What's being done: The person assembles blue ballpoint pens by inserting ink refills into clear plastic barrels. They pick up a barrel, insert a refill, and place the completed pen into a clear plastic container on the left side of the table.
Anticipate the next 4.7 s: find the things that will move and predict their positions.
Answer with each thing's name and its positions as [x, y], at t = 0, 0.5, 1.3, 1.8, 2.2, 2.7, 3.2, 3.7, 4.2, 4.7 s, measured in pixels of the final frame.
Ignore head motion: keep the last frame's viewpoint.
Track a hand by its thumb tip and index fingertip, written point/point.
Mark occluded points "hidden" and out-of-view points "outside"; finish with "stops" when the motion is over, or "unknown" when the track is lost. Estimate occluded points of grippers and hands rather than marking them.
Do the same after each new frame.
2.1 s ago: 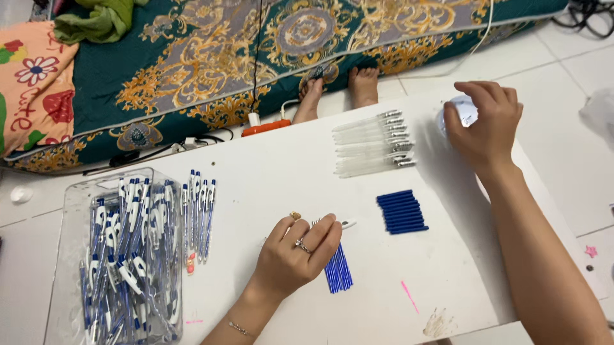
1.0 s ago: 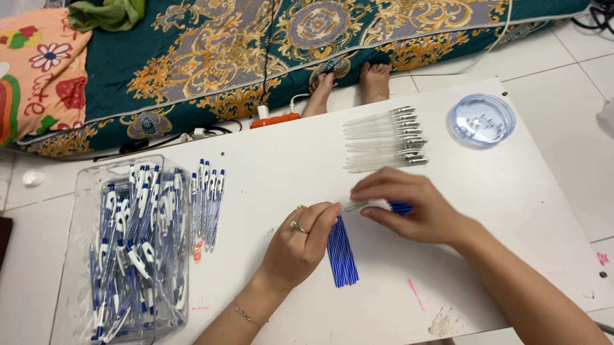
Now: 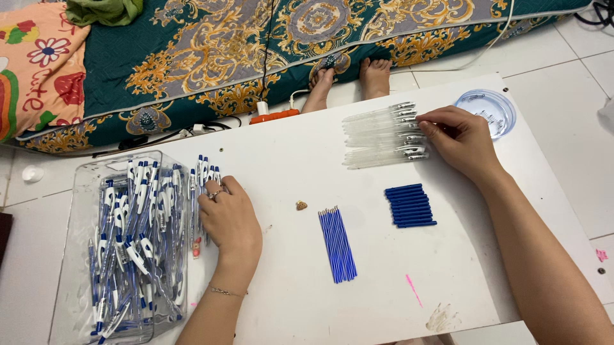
clear ballpoint pen with white clip: [215, 196] [217, 198] [314, 221] [297, 210] [309, 204] [308, 205] [310, 205] [311, 205] [310, 208] [292, 201]
dark blue pen plunger: hidden hidden [354, 207] [401, 158] [400, 179] [401, 188] stops
left hand: [227, 203]/[224, 188] [230, 202]/[223, 177] [333, 218]/[341, 207] [296, 215]/[333, 186] [300, 212]/[335, 189] [302, 214]/[338, 192] [314, 210]/[342, 194] [316, 209]/[343, 194] [328, 213]/[352, 199] [305, 201]/[333, 193]
right hand: [421, 121]/[417, 117] [421, 127]/[420, 119] [357, 201]/[356, 205] [423, 153]/[423, 155] [421, 175]/[410, 178] [424, 186]/[410, 191] [390, 166]/[390, 160] [385, 159]/[391, 149] [355, 201]/[351, 195] [402, 174]/[406, 175]

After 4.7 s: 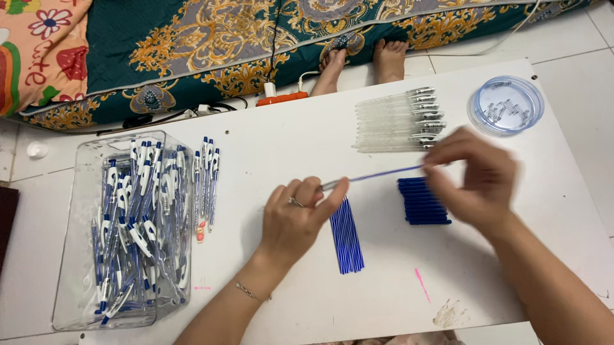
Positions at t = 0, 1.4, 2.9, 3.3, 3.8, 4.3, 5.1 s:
clear ballpoint pen with white clip: [307, 193] [294, 193] [373, 173] [394, 152] stops
clear ballpoint pen with white clip: [208, 180] [208, 180] [208, 180] [208, 180] [208, 180] [207, 174] [330, 210]
blue ink refill: [384, 173] [356, 234] [356, 234] [356, 234] [356, 234] [356, 234] hidden
left hand: [314, 188]/[344, 181] [331, 195]/[349, 187] [338, 196]/[347, 198] [280, 176]/[291, 160] [277, 182]/[286, 166] [215, 190]/[214, 180] [335, 204]/[350, 198]
right hand: [421, 164]/[425, 165] [369, 203]/[356, 205] [393, 179]/[383, 173] [422, 162]/[417, 158] [426, 156]/[415, 150] [434, 147]/[421, 143] [374, 199]/[377, 202]

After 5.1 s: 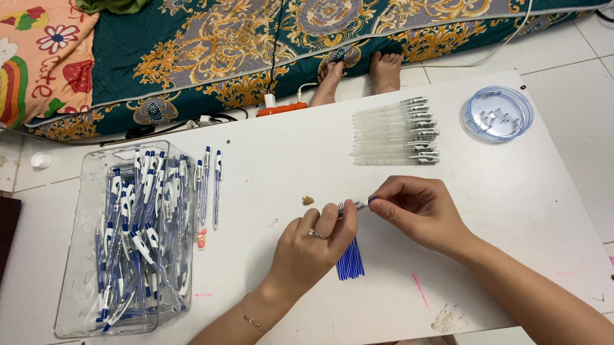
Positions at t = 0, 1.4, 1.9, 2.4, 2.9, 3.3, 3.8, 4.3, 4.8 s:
clear ballpoint pen with white clip: [331, 215] [326, 209] [309, 210] [288, 202] [284, 199] [290, 202] [301, 228] [309, 218] [324, 218]
dark blue pen plunger: [370, 201] [412, 183] stops
blue ink refill: hidden hidden hidden [466, 138] [354, 235] [353, 241] [355, 247] stops
left hand: [336, 210]/[350, 204] [323, 208]/[355, 196] [329, 204]/[357, 203] [304, 194]/[332, 190] [299, 192]/[330, 187] [317, 200]/[338, 191] [345, 221]/[348, 229] [324, 205]/[340, 213] [341, 210]/[347, 193]
right hand: [373, 205]/[376, 208] [434, 182]/[419, 187] [365, 208]/[360, 206] [493, 156]/[500, 160] [383, 256]/[370, 256] [366, 245]/[359, 243] [359, 219]/[342, 227] [468, 119]/[470, 97] [369, 216]/[358, 220]

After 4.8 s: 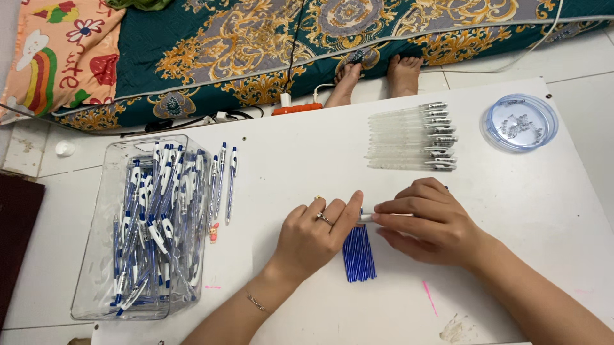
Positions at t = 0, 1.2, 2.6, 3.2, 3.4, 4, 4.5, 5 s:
clear ballpoint pen with white clip: [341, 218] [412, 130] hidden hidden hidden hidden hidden hidden
clear ballpoint pen with white clip: [231, 184] [232, 183] [319, 214] [323, 217] [322, 208] [286, 204] [285, 200] [292, 200]
dark blue pen plunger: hidden hidden [430, 163] [425, 185] stops
blue ink refill: hidden hidden hidden hidden hidden [392, 181] [392, 215] [382, 234]
left hand: [356, 212]/[363, 194] [234, 181]/[233, 171] [316, 206]/[356, 197] [334, 204]/[363, 195] [356, 209]/[367, 212] [312, 196]/[336, 189] [300, 195]/[333, 187] [320, 194]/[344, 195]
right hand: [384, 219]/[373, 223] [454, 122]/[450, 123] [448, 169]/[445, 168] [447, 187]/[431, 187] [401, 212]/[386, 196] [421, 181]/[421, 185] [397, 244]/[387, 243] [386, 240]/[385, 238]

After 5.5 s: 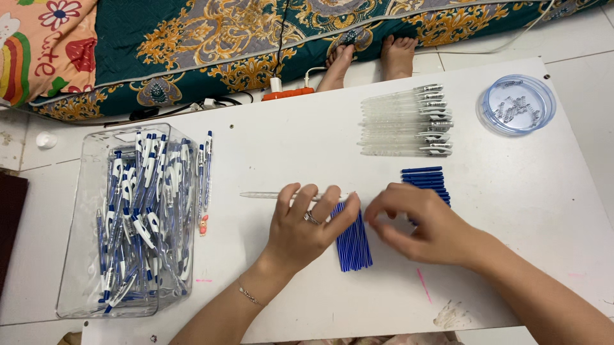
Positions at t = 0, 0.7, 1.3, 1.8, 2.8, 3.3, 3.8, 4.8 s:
clear ballpoint pen with white clip: [293, 196] [315, 202] [346, 197] [405, 117] [404, 124] [405, 123] hidden hidden
clear ballpoint pen with white clip: [207, 172] [207, 172] [207, 172] [207, 172] [206, 168] [216, 170] [337, 200] [347, 209]
left hand: [340, 200]/[353, 201] [341, 199]/[353, 200] [332, 198]/[356, 187] [306, 173]/[308, 161] [208, 177]/[207, 169] [217, 176]/[214, 165] [341, 202]/[344, 190] [347, 211]/[355, 200]
right hand: [370, 221]/[364, 221] [471, 131]/[461, 111] [386, 200]/[376, 188] [447, 122]/[444, 113] [446, 131]/[441, 121] [449, 128]/[443, 122] [378, 196]/[380, 191] [390, 196]/[387, 194]

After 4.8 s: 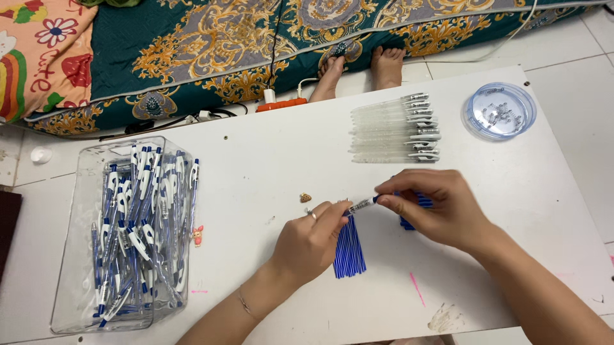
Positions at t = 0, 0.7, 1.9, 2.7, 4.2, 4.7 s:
clear ballpoint pen with white clip: [338, 215] [346, 232] [333, 228] [308, 209] [281, 192] [293, 207]
dark blue pen plunger: [378, 198] [404, 187] [408, 176] stops
blue ink refill: hidden hidden hidden [319, 209] [361, 223] [360, 238]
left hand: [340, 217]/[348, 206] [347, 224]/[370, 231] [346, 228]/[366, 205] [353, 219]/[354, 212] [304, 190]/[335, 180] [338, 204]/[356, 207]
right hand: [381, 201]/[378, 199] [426, 168]/[423, 175] [434, 177]/[417, 174] [369, 198]/[345, 226] [366, 232]/[363, 229] [373, 204]/[351, 203]

